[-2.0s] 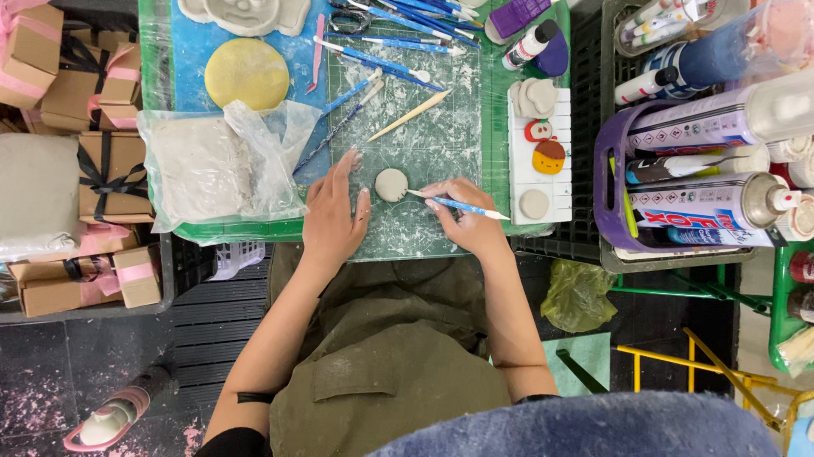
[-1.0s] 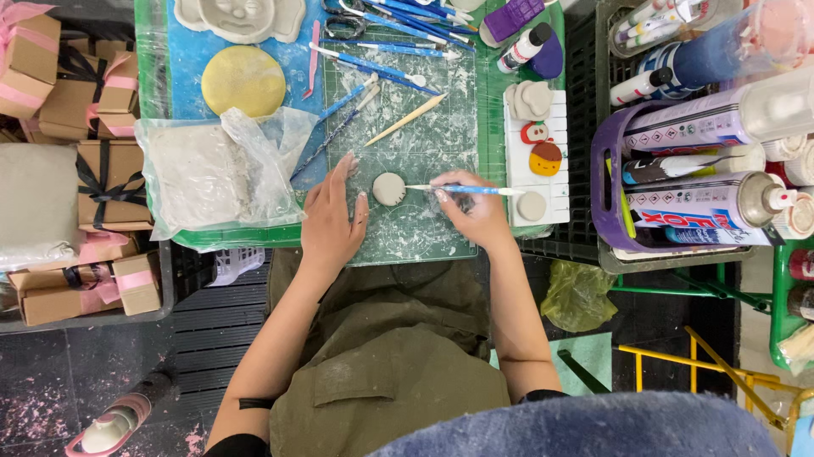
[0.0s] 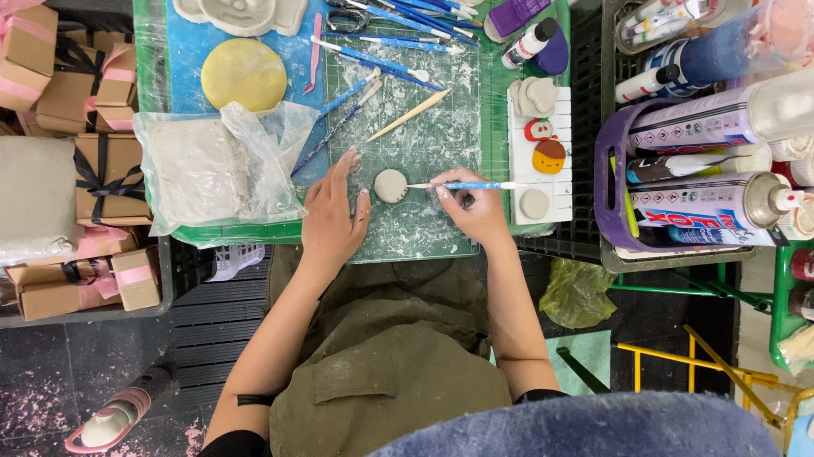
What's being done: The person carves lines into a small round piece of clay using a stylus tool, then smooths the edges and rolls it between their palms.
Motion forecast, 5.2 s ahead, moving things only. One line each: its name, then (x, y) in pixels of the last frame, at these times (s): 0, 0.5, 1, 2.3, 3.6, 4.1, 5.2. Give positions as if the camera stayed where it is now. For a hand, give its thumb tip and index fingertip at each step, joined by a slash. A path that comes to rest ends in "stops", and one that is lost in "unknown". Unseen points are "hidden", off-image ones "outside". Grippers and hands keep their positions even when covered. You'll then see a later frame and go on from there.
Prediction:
blue sculpting tool with white tips: (467, 185) (464, 183) (491, 171) (460, 157) (453, 134) (452, 133) (444, 126)
right hand: (440, 191)/(437, 185) (436, 189)/(432, 183) (459, 176)/(459, 169) (433, 168)/(429, 167) (430, 143)/(428, 153) (429, 146)/(427, 152) (424, 138)/(421, 144)

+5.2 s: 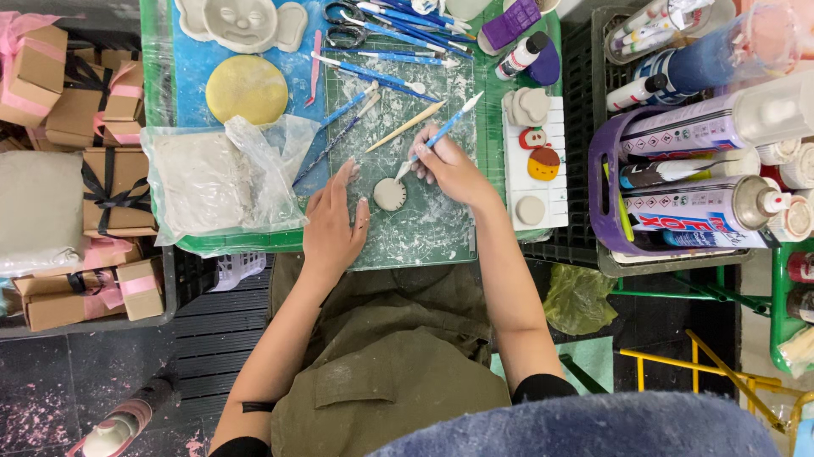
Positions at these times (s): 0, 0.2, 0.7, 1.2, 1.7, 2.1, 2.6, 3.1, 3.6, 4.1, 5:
blue sculpting tool with white tips: (440, 135) (435, 130) (425, 124) (407, 118) (429, 99) (399, 108) (385, 114) (380, 116) (373, 120) (398, 96) (361, 127)
right hand: (420, 146)/(418, 152) (416, 143)/(415, 149) (408, 142)/(408, 147) (391, 145)/(396, 144) (408, 119)/(407, 127) (386, 134)/(388, 137) (376, 141)/(380, 142) (373, 144)/(377, 145) (372, 148)/(371, 149) (386, 124)/(384, 129) (363, 155)/(362, 154)

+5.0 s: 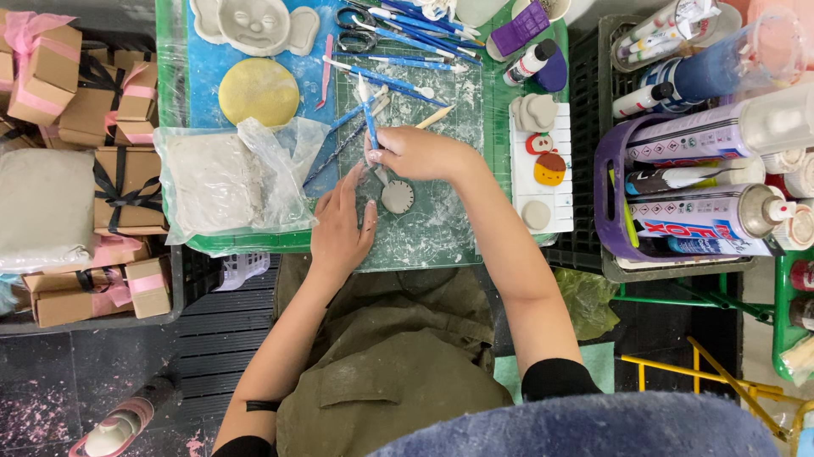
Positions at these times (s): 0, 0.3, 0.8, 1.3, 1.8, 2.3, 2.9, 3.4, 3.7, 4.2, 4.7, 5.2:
blue sculpting tool with white tips: (371, 128) (367, 132) (365, 137) (355, 140) (460, 197) (421, 264) (418, 264) (417, 263) (416, 260) (448, 251) (467, 170) (346, 160)
left hand: (372, 203)/(357, 167) (371, 203)/(356, 167) (368, 205)/(352, 165) (370, 207)/(351, 166) (368, 206)/(351, 163) (369, 206)/(356, 164) (370, 205)/(356, 163) (370, 205)/(356, 162) (368, 204)/(356, 162) (370, 205)/(357, 163) (369, 206)/(356, 163) (351, 231)/(320, 164)
right hand: (373, 156)/(372, 155) (373, 159)/(369, 156) (371, 165)/(369, 163) (367, 166)/(364, 161) (428, 189)/(434, 186) (402, 240)/(411, 239) (400, 235)/(411, 240) (399, 236)/(409, 239) (399, 235)/(408, 236) (418, 231)/(429, 230) (429, 178)/(425, 178) (362, 186)/(362, 173)

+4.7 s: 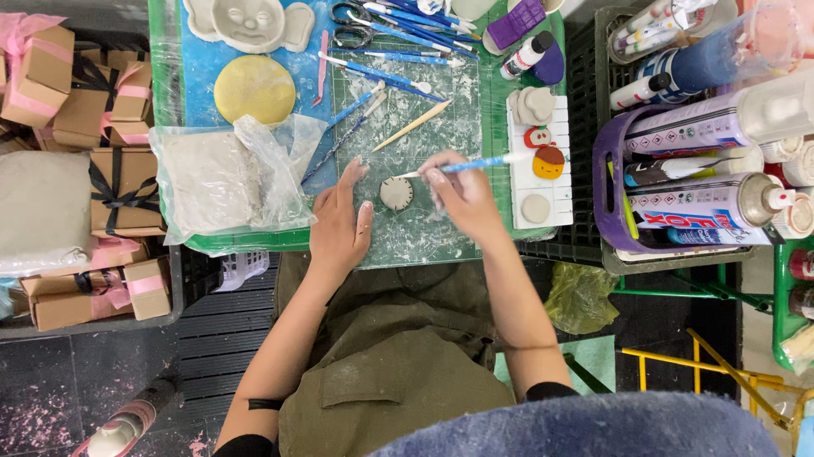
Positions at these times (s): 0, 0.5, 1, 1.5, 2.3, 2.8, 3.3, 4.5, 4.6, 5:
blue sculpting tool with white tips: (466, 166) (343, 157) (332, 163) (329, 165) (329, 165) (330, 179) (339, 208) (371, 174) (359, 191) (369, 239)
left hand: (368, 204)/(353, 160) (350, 228)/(318, 162) (352, 228)/(316, 161) (349, 231)/(306, 163) (356, 244)/(285, 190) (357, 244)/(287, 183) (334, 269)/(263, 193) (328, 275)/(307, 187) (325, 271)/(301, 186) (316, 282)/(307, 198)
right hand: (427, 174)/(424, 174) (360, 183)/(360, 170) (356, 186)/(355, 178) (356, 186)/(352, 175) (352, 191)/(353, 183) (356, 200)/(351, 188) (362, 215)/(353, 204) (378, 197)/(380, 177) (375, 207)/(372, 189) (379, 225)/(367, 219)

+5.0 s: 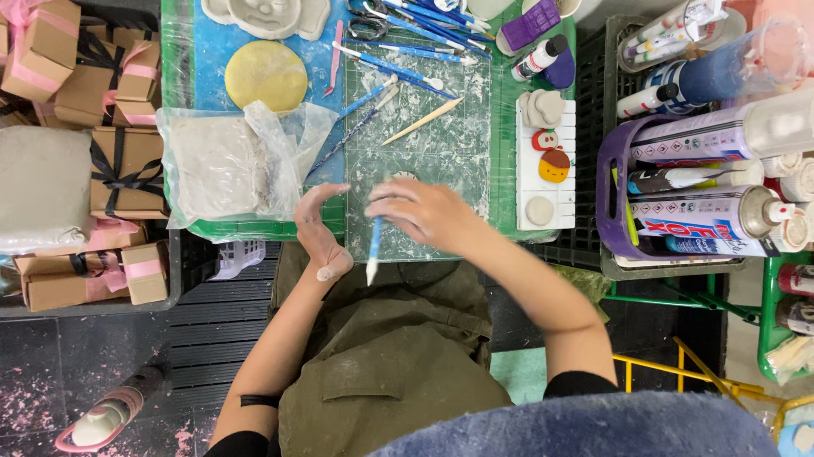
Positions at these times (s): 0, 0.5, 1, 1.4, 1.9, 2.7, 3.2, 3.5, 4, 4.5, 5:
blue sculpting tool with white tips: (376, 234) (395, 253) (359, 230) (357, 228) (356, 231) (356, 232) (355, 232) (354, 234) (354, 234) (353, 226) (349, 183)
left hand: (322, 274)/(316, 190) (386, 254)/(377, 229) (358, 248)/(368, 220) (355, 238)/(361, 216) (357, 239)/(364, 219) (356, 240)/(362, 217) (349, 244)/(360, 214) (343, 249)/(360, 213) (345, 248)/(359, 211) (338, 240)/(350, 215) (347, 197)/(346, 165)
right hand: (387, 221)/(376, 214) (392, 246)/(388, 230) (412, 213)/(416, 199) (451, 199)/(458, 187) (446, 200)/(450, 191) (446, 201)/(446, 192) (446, 201)/(446, 193) (445, 200)/(445, 193) (444, 200)/(445, 193) (443, 202)/(443, 195) (436, 157)/(433, 139)

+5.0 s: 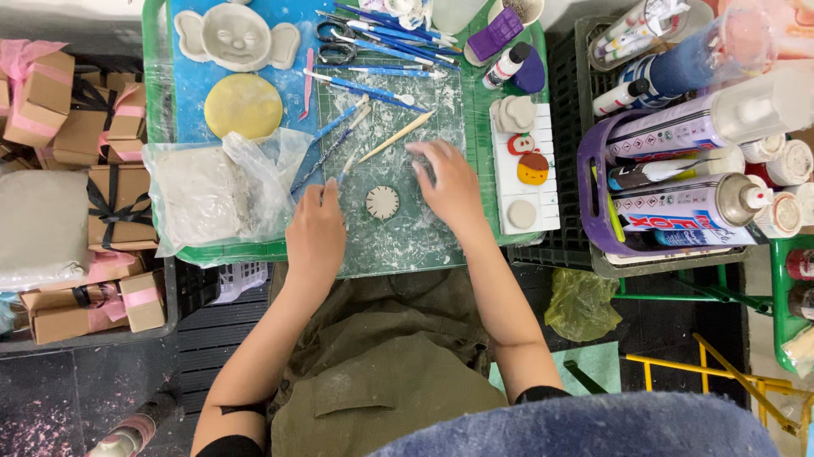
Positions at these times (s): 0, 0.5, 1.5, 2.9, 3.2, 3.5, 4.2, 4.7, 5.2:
blue sculpting tool with white tips: (333, 197) (340, 186) (438, 161) (442, 208) (430, 229) (430, 232) (411, 240) (441, 197) (441, 181)
left hand: (333, 210)/(329, 179) (342, 199)/(335, 169) (393, 240)/(343, 172) (394, 239)/(341, 169) (396, 250)/(344, 171) (396, 250)/(345, 172) (390, 249)/(345, 173) (396, 258)/(343, 171) (397, 256)/(344, 170)
right hand: (416, 165)/(412, 147) (381, 157)/(379, 144) (413, 175)/(408, 174) (434, 215)/(420, 210) (422, 229)/(403, 213) (419, 235)/(404, 218) (401, 241)/(393, 214) (425, 211)/(411, 208) (425, 196)/(416, 198)

